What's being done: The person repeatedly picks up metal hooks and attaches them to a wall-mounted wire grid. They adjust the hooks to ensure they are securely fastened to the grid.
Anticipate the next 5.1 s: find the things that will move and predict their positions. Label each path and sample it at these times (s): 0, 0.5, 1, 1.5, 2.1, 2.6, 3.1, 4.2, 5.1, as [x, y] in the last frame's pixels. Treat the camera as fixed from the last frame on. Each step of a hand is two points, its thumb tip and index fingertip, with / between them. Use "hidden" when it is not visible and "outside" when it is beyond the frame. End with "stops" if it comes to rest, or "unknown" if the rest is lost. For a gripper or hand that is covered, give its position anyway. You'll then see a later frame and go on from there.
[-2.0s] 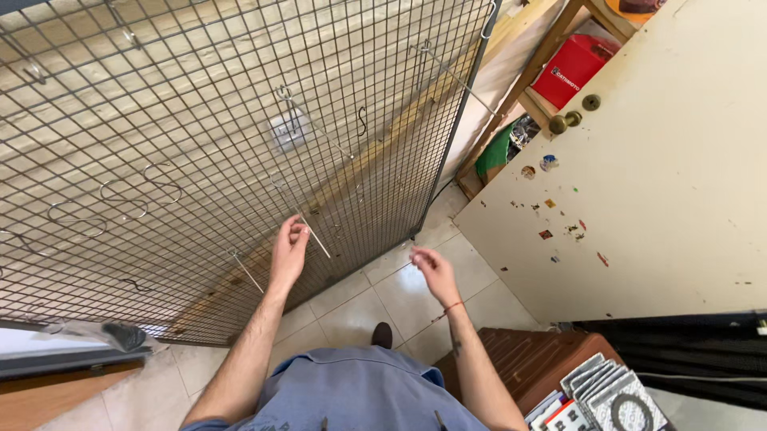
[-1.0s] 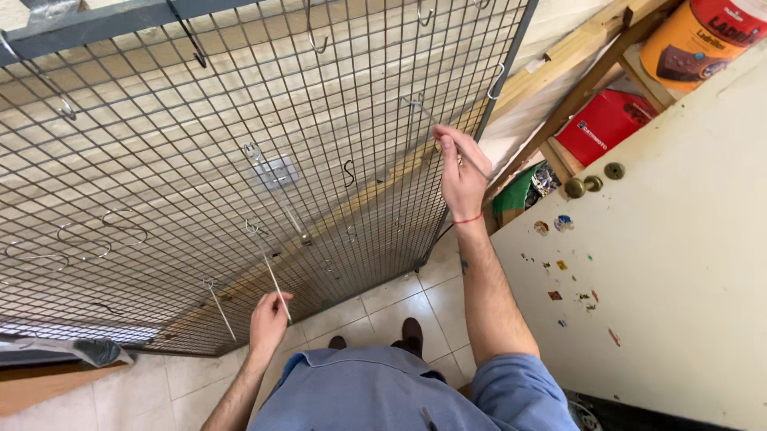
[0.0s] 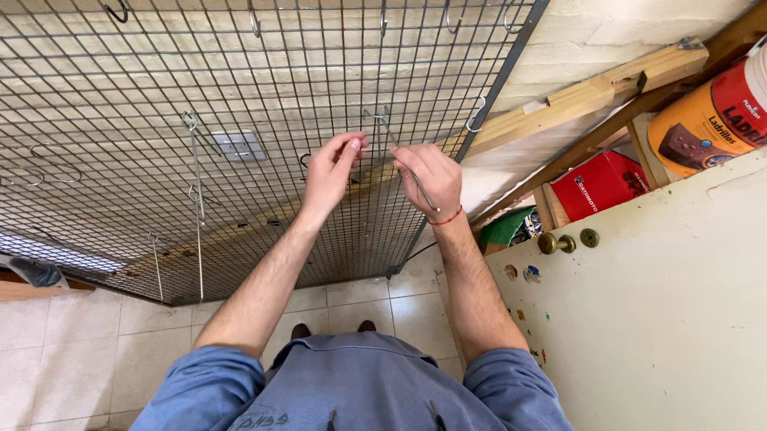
long metal peg hook: [409, 166] [390, 173] [383, 197] [415, 208] [398, 234] [384, 237] [400, 222] [474, 172] [466, 167]
white S-hook: [476, 114] [476, 114] [476, 114] [476, 114] [478, 112] [488, 100] [434, 220] hidden hidden
left hand: [354, 142]/[363, 135] [371, 110]/[375, 116] [377, 130]/[379, 132] [407, 147]/[409, 148] [399, 177]/[401, 178] [378, 184]/[380, 185] [399, 156]/[400, 159] [457, 108]/[457, 113] [452, 106]/[452, 110]
right hand: [395, 161]/[391, 153] [381, 164]/[380, 157] [393, 194]/[372, 196] [416, 203]/[420, 178] [481, 102]/[489, 98] [495, 95]/[499, 99] [438, 214]/[427, 199] [462, 133]/[455, 122] [457, 164]/[461, 152]

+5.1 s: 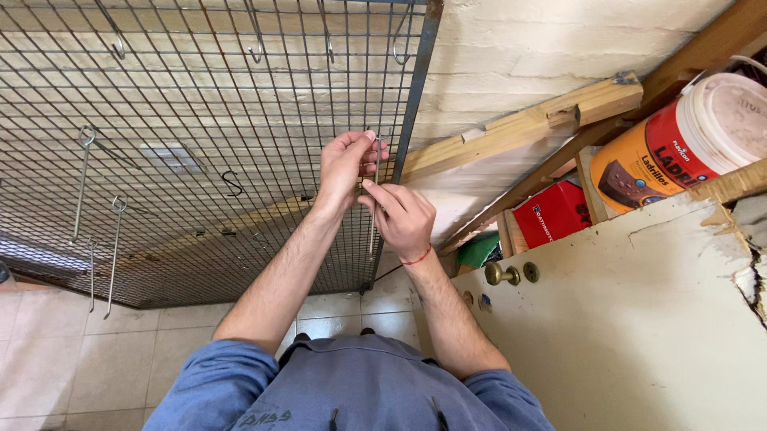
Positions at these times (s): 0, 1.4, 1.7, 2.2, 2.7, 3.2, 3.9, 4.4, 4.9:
white S-hook: hidden hidden [348, 280] [264, 274] [218, 277] [223, 288] [89, 268] outside outside
black S-hook: [231, 183] [231, 183] [237, 183] [224, 210] [97, 245] [7, 166] [9, 150] [20, 153] [20, 153]
left hand: [371, 133]/[375, 137] [237, 212]/[235, 202] [234, 179]/[230, 178] [216, 207]/[211, 205] [79, 244]/[78, 231] outside outside [1, 194]/[2, 193] [35, 189]/[41, 183]
right hand: [364, 195]/[365, 183] [379, 230]/[389, 205] [343, 273]/[339, 267] [285, 255]/[277, 241] [253, 255]/[256, 250] [252, 267]/[251, 268] [163, 248]/[161, 243] [88, 228]/[89, 207] [78, 224]/[74, 218]

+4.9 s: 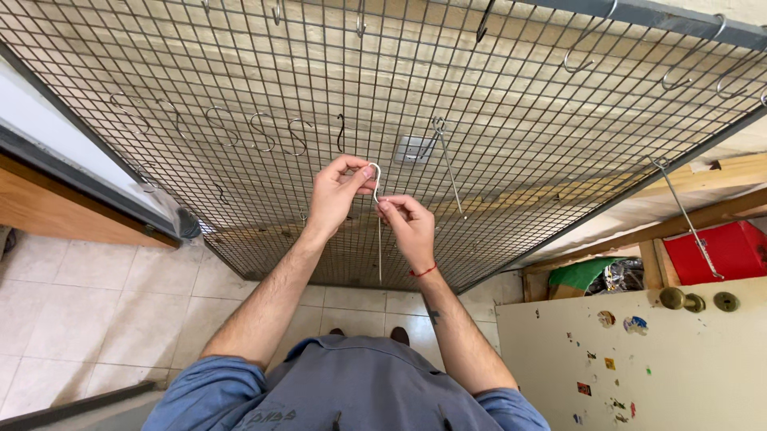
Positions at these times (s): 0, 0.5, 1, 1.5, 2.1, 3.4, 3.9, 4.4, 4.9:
long metal peg hook: [380, 242] [380, 242] [380, 242] [380, 242] [380, 242] [384, 237] [381, 233] [384, 234] [393, 232]
white S-hook: [375, 183] [367, 132] [375, 139] stops
left hand: [370, 168]/[371, 163] [333, 215]/[343, 206] [340, 228]/[350, 223] [422, 167]/[426, 123] [429, 142]/[426, 122] [356, 194]/[373, 169] [370, 198]/[379, 177] [365, 197]/[377, 185] [359, 190]/[374, 173]
right hand: [382, 203]/[381, 197] [363, 153]/[364, 152] [431, 187]/[465, 165] [439, 184]/[437, 169] [431, 183]/[429, 170] [382, 229]/[369, 223] [380, 233]/[372, 219] [386, 193]/[377, 193] [384, 184]/[375, 189]

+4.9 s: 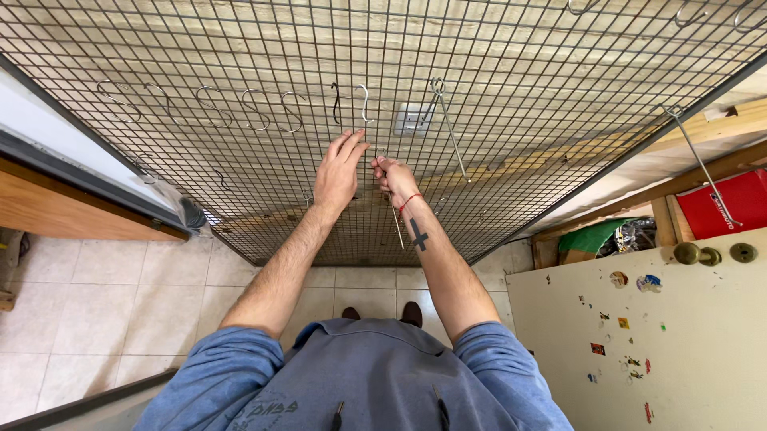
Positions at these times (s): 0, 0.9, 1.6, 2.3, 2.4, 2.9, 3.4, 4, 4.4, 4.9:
long metal peg hook: [392, 205] [380, 208] [389, 206] [384, 206] [388, 207] [412, 213] [436, 275] [550, 247] [602, 207] [638, 169]
left hand: [353, 163]/[367, 144] [352, 169]/[372, 145] [349, 173]/[373, 146] [351, 164]/[368, 136] [350, 164]/[368, 136] [349, 165]/[367, 136] [402, 223]/[408, 215] [492, 188]/[496, 186] [540, 154]/[542, 139] [565, 121]/[571, 89]
right hand: [379, 156]/[370, 162] [379, 159]/[370, 165] [382, 158]/[374, 164] [378, 158]/[368, 166] [382, 157]/[372, 166] [399, 163]/[384, 171] [422, 218]/[406, 233] [524, 258]/[499, 251] [562, 224]/[536, 217] [584, 184]/[557, 174]

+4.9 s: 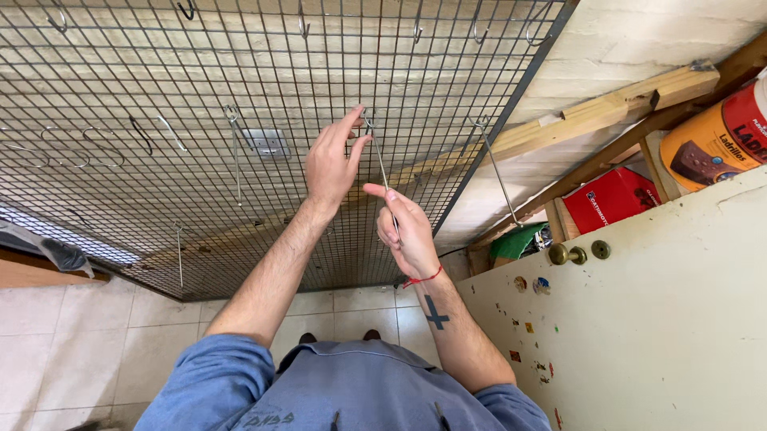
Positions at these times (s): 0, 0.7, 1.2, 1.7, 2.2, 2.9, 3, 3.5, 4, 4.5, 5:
long metal peg hook: [383, 177] [389, 170] [389, 167] [383, 167] [383, 148] [390, 151] [391, 152] [383, 169] [391, 166] [392, 166] [384, 192]
left hand: [369, 134]/[361, 104] [370, 118]/[374, 113] [374, 120]/[376, 115] [371, 121]/[374, 113] [371, 120]/[373, 113] [370, 120]/[374, 114] [371, 119]/[374, 113] [370, 126]/[374, 118] [359, 137]/[361, 133] [374, 125]/[371, 123] [363, 129]/[365, 124]
right hand: [388, 193]/[366, 186] [391, 182]/[369, 172] [392, 176]/[369, 167] [388, 175]/[363, 170] [380, 192]/[365, 198] [409, 172]/[383, 186] [416, 169]/[388, 192] [385, 197]/[387, 221] [398, 192]/[400, 220] [401, 186]/[406, 215] [389, 237]/[390, 264]

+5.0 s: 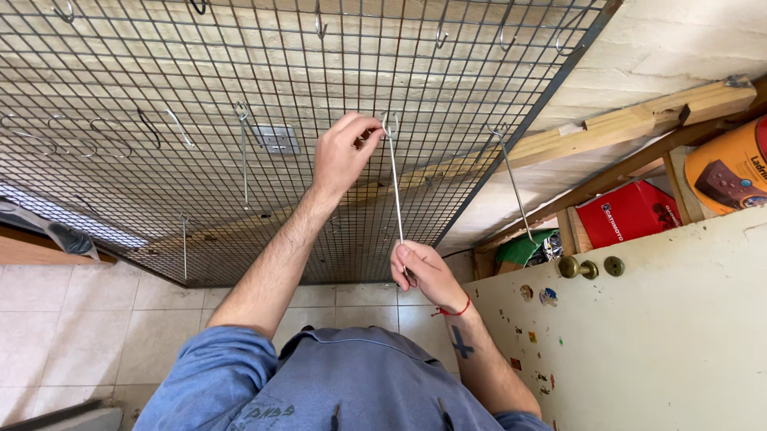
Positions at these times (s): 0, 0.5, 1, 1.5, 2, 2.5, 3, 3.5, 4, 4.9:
left hand: [378, 130]/[381, 126] [382, 136]/[386, 134] [356, 131]/[362, 129] [365, 217]/[369, 216] [353, 167]/[360, 154] [372, 140]/[380, 121] [370, 135]/[383, 119] [373, 125]/[380, 113] stops
right hand: [399, 244]/[398, 271] [394, 255]/[394, 283] [394, 248]/[393, 275] [395, 241]/[396, 269] [395, 232]/[394, 260] [393, 231]/[394, 258] [394, 227]/[394, 256] [394, 223]/[395, 254] [381, 230]/[384, 262] [387, 234]/[392, 264]

